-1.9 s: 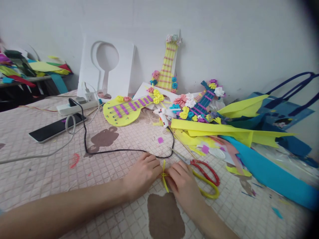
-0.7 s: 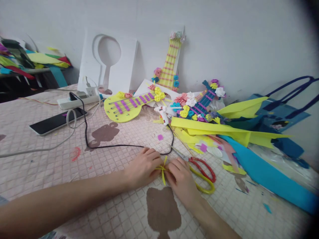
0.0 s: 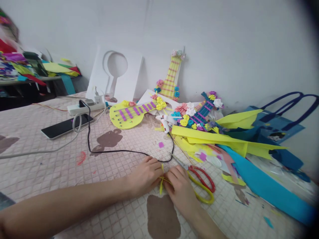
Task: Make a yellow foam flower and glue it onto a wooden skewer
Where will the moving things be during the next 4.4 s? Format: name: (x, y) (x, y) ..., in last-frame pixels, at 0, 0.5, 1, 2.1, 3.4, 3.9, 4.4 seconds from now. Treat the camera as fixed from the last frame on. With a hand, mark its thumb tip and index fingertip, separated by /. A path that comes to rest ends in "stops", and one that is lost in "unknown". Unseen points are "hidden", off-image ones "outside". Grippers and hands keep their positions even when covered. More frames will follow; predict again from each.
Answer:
left hand: (160, 178)/(159, 180) (161, 179)/(159, 180) (161, 179)/(160, 179) (162, 174)/(163, 174) (163, 177)/(162, 179) (163, 175)/(162, 175) (164, 177)/(161, 176)

